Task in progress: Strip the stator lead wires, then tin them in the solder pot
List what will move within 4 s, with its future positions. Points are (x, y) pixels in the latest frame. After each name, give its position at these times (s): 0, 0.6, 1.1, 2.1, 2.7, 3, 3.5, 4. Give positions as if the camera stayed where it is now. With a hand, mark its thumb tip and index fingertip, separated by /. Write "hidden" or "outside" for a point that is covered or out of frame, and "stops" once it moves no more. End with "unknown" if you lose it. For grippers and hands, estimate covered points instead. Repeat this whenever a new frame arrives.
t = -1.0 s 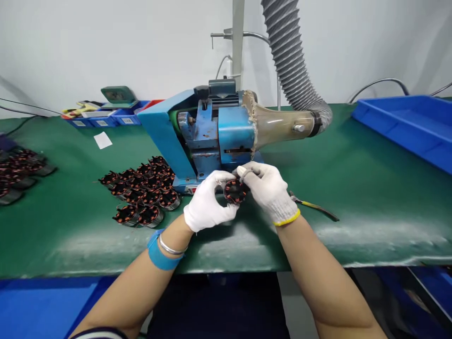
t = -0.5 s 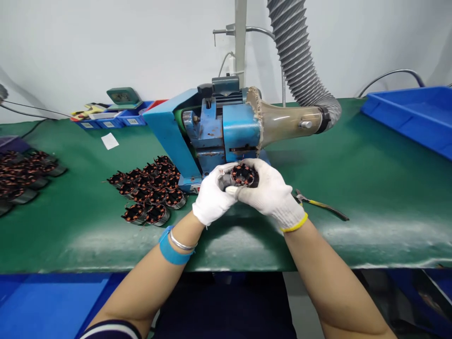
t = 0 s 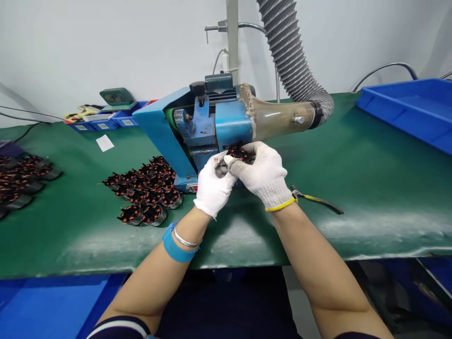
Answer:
black stator with copper windings: (239, 157) (237, 168) (233, 183) (242, 161) (235, 162) (236, 174) (219, 178) (227, 181)
left hand: (243, 168)/(229, 153) (242, 181)/(232, 156) (242, 195)/(231, 168) (240, 169)/(233, 155) (237, 168)/(228, 158) (239, 177)/(229, 163) (239, 189)/(224, 155) (240, 193)/(231, 167)
right hand: (228, 161)/(240, 152) (224, 175)/(237, 155) (251, 153)/(246, 166) (228, 161)/(236, 152) (222, 165)/(229, 151) (222, 180)/(231, 156) (238, 189)/(215, 166) (255, 164)/(254, 143)

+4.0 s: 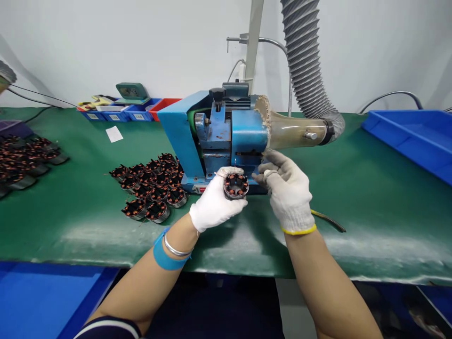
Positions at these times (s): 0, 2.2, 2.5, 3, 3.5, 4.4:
black stator with copper windings: (236, 186) (241, 184) (239, 178) (241, 170) (241, 167) (240, 174)
left hand: (248, 199)/(241, 172) (253, 194)/(237, 166) (254, 188)/(241, 166) (253, 179)/(246, 162) (254, 175)/(246, 159) (252, 181)/(239, 162)
right hand: (266, 172)/(267, 152) (241, 185)/(246, 168) (236, 177)/(241, 164) (245, 168)/(243, 160) (247, 166)/(244, 158) (251, 168)/(244, 162)

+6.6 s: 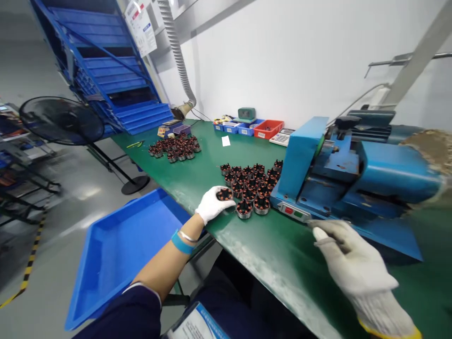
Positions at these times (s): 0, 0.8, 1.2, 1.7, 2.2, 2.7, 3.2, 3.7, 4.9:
black stator with copper windings: (225, 196) (351, 224) (345, 228) (339, 234) (376, 219) (386, 209) (387, 209) (351, 218) (376, 214)
left hand: (235, 202)/(228, 190) (342, 231)/(343, 212) (335, 203)/(322, 211) (329, 193)/(306, 208) (379, 258)/(355, 205) (375, 224)/(362, 191) (376, 224)/(359, 194) (365, 237)/(347, 195) (366, 222)/(360, 193)
right hand: (314, 231)/(308, 227) (327, 230)/(336, 206) (317, 236)/(329, 212) (313, 243)/(328, 219) (346, 215)/(369, 206) (357, 198)/(377, 201) (360, 200)/(381, 202) (332, 234)/(347, 200) (366, 206)/(364, 194)

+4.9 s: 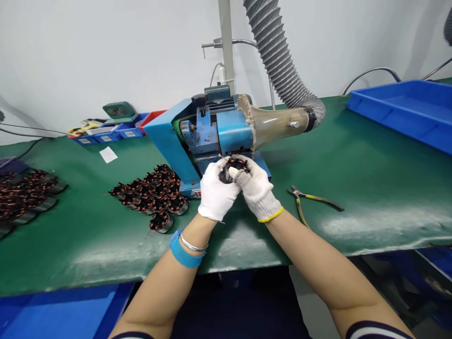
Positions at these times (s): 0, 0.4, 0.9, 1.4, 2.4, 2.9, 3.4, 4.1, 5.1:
black stator with copper windings: (235, 169) (229, 184) (219, 184) (219, 182) (221, 191) (231, 185) (233, 168) (235, 167) (46, 234)
left hand: (239, 175)/(229, 157) (241, 190)/(222, 170) (238, 192)/(222, 170) (242, 192)/(222, 171) (228, 201)/(223, 179) (246, 189)/(226, 166) (246, 172)/(233, 158) (248, 169)/(232, 158) (105, 243)/(73, 245)
right hand: (229, 167)/(231, 156) (222, 195)/(226, 166) (254, 164)/(247, 159) (248, 162)/(248, 158) (244, 188)/(239, 190) (236, 172)/(231, 169) (240, 161)/(235, 157) (242, 159)/(237, 156) (237, 179)/(233, 183)

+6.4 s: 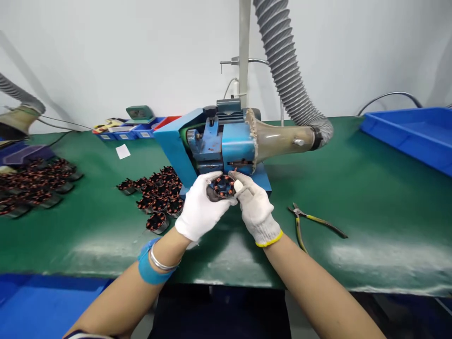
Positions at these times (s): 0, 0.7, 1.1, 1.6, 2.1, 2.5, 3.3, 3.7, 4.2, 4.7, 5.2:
black stator with copper windings: (222, 187) (233, 181) (231, 193) (237, 177) (243, 175) (244, 175) (222, 189) (221, 190) (224, 197) (233, 198) (237, 178)
left hand: (232, 199)/(220, 175) (243, 189)/(226, 174) (238, 199)/(227, 183) (244, 185)/(227, 172) (247, 185)/(230, 173) (247, 186)/(232, 172) (235, 197)/(224, 177) (204, 191)/(230, 179) (232, 203)/(223, 175) (240, 203)/(228, 184) (235, 180)/(228, 170)
right hand: (231, 182)/(228, 176) (222, 188)/(237, 170) (228, 190)/(240, 164) (226, 183)/(235, 169) (232, 180)/(243, 170) (234, 179)/(245, 170) (212, 217)/(223, 176) (220, 203)/(221, 176) (247, 179)/(244, 172) (255, 170)/(249, 173) (223, 178)/(232, 168)

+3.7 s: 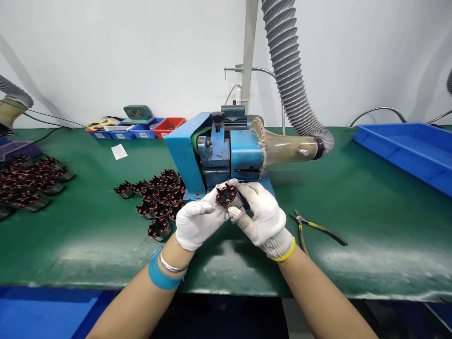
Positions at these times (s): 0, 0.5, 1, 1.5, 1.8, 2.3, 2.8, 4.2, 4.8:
black stator with copper windings: (227, 196) (229, 203) (239, 205) (243, 185) (245, 183) (230, 195) (230, 197) (233, 205) (237, 195)
left hand: (217, 199)/(240, 186) (241, 210)/(232, 182) (248, 210)/(237, 191) (243, 187)/(235, 177) (249, 187)/(240, 178) (248, 208)/(234, 182) (242, 214)/(240, 186) (244, 214)/(237, 189) (250, 202)/(238, 182)
right hand: (230, 210)/(231, 183) (256, 187)/(252, 179) (265, 178)/(256, 180) (233, 185)/(239, 175) (236, 185)/(241, 175) (227, 222)/(238, 180) (243, 199)/(237, 189) (250, 189)/(246, 194) (243, 190)/(236, 187)

